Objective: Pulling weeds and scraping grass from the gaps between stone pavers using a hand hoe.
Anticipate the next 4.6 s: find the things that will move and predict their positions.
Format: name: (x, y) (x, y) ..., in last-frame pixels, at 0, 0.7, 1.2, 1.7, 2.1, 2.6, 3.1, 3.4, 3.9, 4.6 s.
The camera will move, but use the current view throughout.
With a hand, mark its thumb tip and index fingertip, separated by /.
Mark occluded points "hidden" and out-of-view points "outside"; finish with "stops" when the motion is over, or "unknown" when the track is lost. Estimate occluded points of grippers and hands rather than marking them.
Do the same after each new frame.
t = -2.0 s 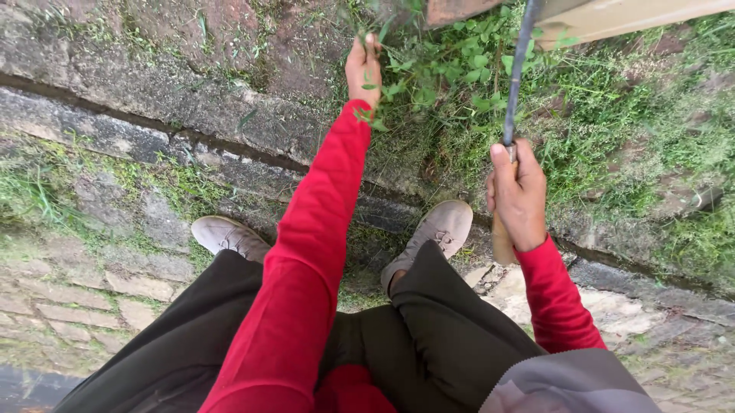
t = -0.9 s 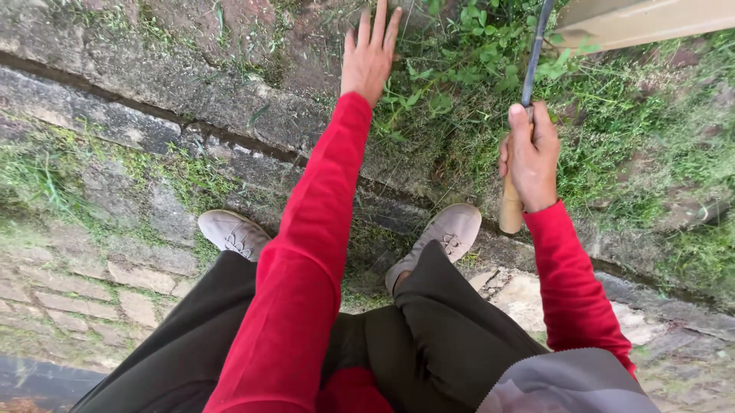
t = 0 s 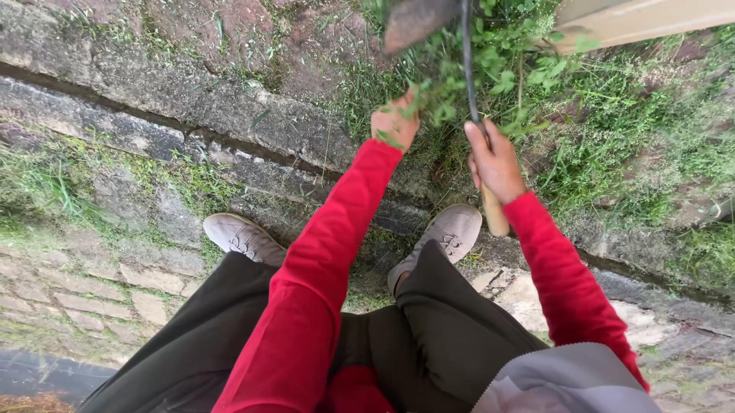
hand hoe with wooden handle: (470, 83) (490, 124) (421, 88) (470, 135) (431, 86) (450, 106) (450, 108) (441, 117) (427, 108) (424, 83)
left hand: (403, 112)/(416, 95) (399, 94)/(350, 55) (394, 159)/(405, 135) (399, 183)/(401, 156) (418, 181)/(418, 153) (316, 133)/(309, 126) (315, 131)/(297, 122) (333, 138)/(302, 123) (314, 136)/(292, 126) (311, 137)/(293, 128)
right hand: (467, 130)/(470, 144) (483, 167)/(488, 182) (428, 134)/(432, 146) (477, 180)/(481, 194) (450, 135)/(463, 149) (460, 147)/(472, 159) (451, 152)/(462, 171) (451, 159)/(458, 174) (432, 149)/(443, 165) (430, 127)/(438, 139)

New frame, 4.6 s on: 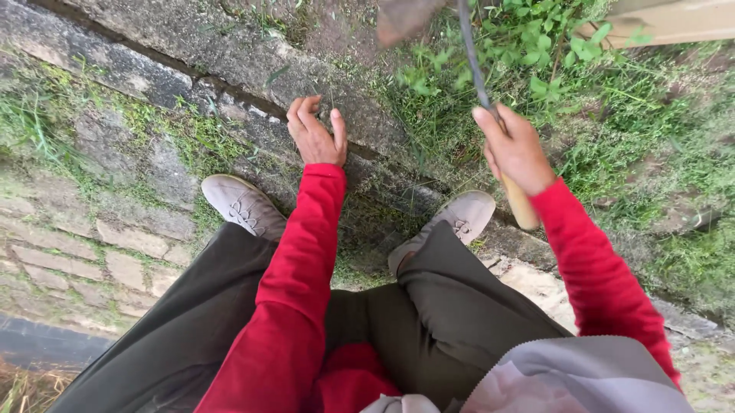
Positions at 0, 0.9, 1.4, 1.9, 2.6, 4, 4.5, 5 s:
hand hoe with wooden handle: (474, 67) (545, 118) (545, 124) (546, 122) (481, 98) (636, 242) (620, 241) (620, 232)
bunch of broad-leaved weeds: (526, 46) (526, 46) (526, 46) (526, 46) (526, 46) outside outside outside
left hand: (333, 110)/(315, 98) (356, 14)/(321, 15) (333, 5)/(326, 17) (359, 71)/(338, 68) (280, 191)/(280, 184) outside (536, 3)/outside outside/(552, 2)
right hand: (474, 115)/(478, 129) (526, 161)/(527, 178) (529, 168)/(529, 185) (529, 165)/(529, 182) (484, 150)/(490, 166) (575, 265)/(570, 271) (564, 265)/(561, 269) (569, 254)/(564, 262)

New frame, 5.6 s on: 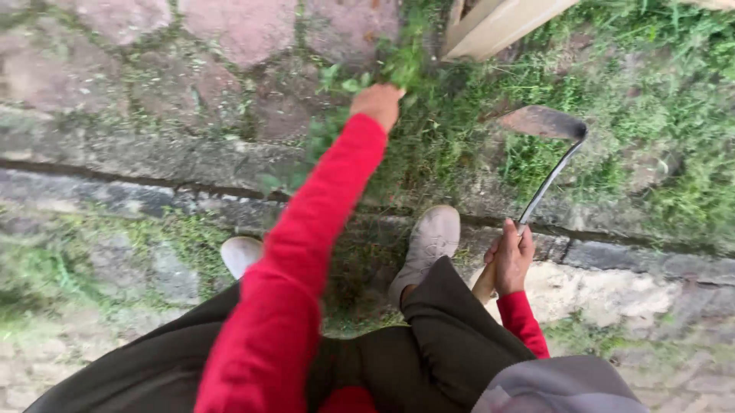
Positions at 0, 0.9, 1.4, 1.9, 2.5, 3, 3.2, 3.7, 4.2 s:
hand hoe with wooden handle: (543, 189) (452, 157) (431, 73) (387, 39) (414, 119) (528, 176) (554, 176) (561, 170) (562, 185)
bunch of broad-leaved weeds: (385, 71) outside hidden hidden hidden (61, 276) stops
left hand: (400, 97)/(393, 102) (21, 277)/(13, 270) unknown
right hand: (509, 222)/(507, 233) (449, 208)/(457, 215) (427, 121)/(434, 130) (387, 82)/(394, 93) (418, 153)/(425, 161) (509, 216)/(510, 223) (536, 202)/(534, 213) (541, 198)/(535, 209) (536, 215)/(532, 224)

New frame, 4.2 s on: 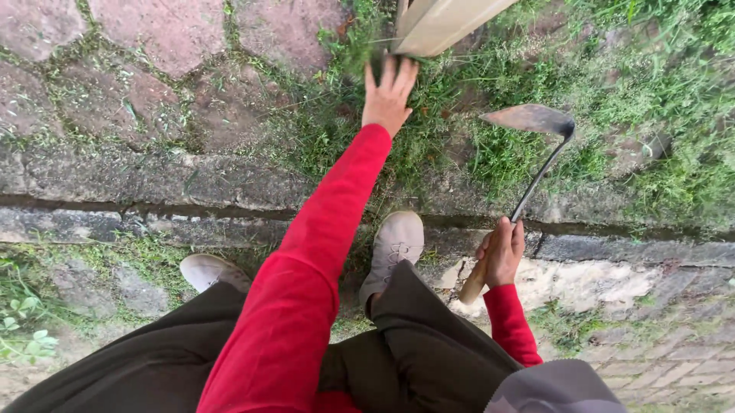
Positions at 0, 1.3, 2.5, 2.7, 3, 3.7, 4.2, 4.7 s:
hand hoe with wooden handle: (533, 186) (494, 143) (498, 150) (476, 153) (495, 151) (511, 129) (465, 154) (481, 163)
tuft of grass: (385, 75) (381, 90) (389, 98) (389, 99) (396, 93) (397, 84) (392, 88) (396, 91)
left hand: (410, 113)/(412, 61) (395, 117)/(381, 122) (397, 114)/(398, 130) (397, 115)/(396, 129) (403, 112)/(395, 123) (402, 104)/(394, 114) (401, 103)/(392, 113) (398, 112)/(390, 120)
right hand: (505, 219)/(502, 229) (468, 176)/(466, 185) (476, 186)/(474, 192) (474, 185)/(471, 191) (483, 182)/(480, 187) (486, 163)/(481, 169) (463, 183)/(462, 177) (468, 200)/(470, 209)

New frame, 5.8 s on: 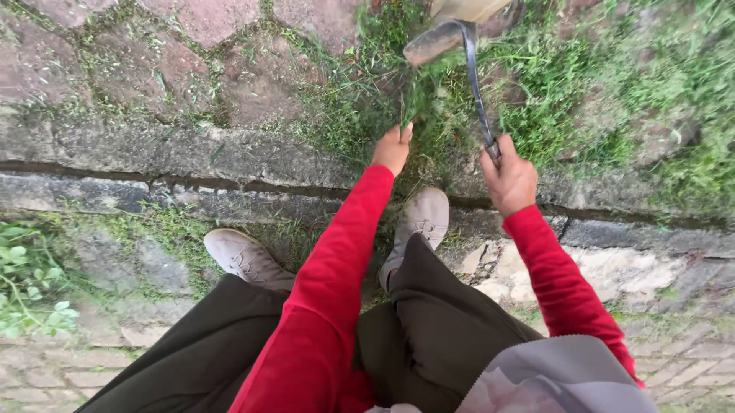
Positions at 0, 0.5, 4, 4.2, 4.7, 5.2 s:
hand hoe with wooden handle: (479, 106) (490, 112) (384, 111) (365, 80) (423, 128) (355, 21)
tuft of grass: (408, 103) (373, 120) hidden hidden hidden hidden
left hand: (410, 128)/(403, 132) (354, 147)/(347, 148) (33, 272)/(21, 274) (69, 255)/(22, 258) (92, 293)/(99, 307) (122, 286)/(115, 286)
right hand: (484, 150)/(496, 156) (484, 157)/(495, 164) (398, 149)/(411, 156) (379, 120)/(395, 128) (444, 162)/(456, 171) (378, 55)/(402, 53)

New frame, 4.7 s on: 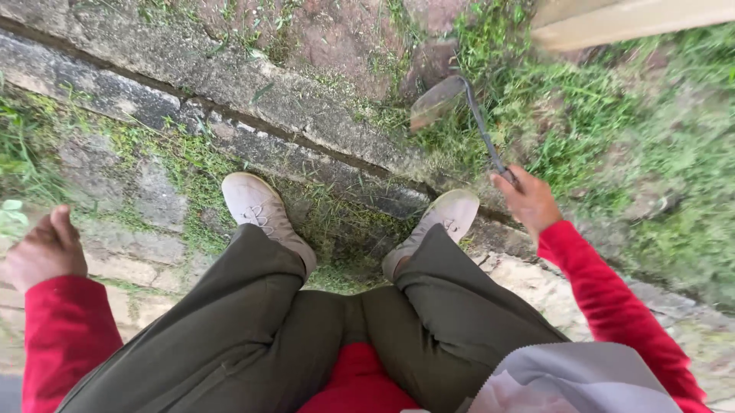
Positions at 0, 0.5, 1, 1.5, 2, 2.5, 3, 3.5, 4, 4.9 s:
hand hoe with wooden handle: (485, 135) (475, 7) (458, 45) (465, 24) (466, 41) (476, 46) (454, 25) (442, 7) (429, 8) (437, 22)
left hand: (70, 213)/(72, 229) (106, 212)/(99, 211) (111, 220)/(111, 217) (129, 212)/(130, 208) (133, 210)/(134, 205) (133, 215)/(135, 208) (144, 215)/(145, 205) (149, 216)/(151, 207) (147, 214)/(150, 204) (155, 215)/(157, 206)
right hand: (496, 175)/(503, 186) (484, 51)/(507, 58) (470, 84)/(488, 85) (471, 72)/(491, 77) (476, 89)/(489, 88) (483, 91)/(501, 94) (459, 70)/(478, 77) (449, 49)/(466, 52) (440, 55)/(456, 54) (434, 63)/(442, 77)

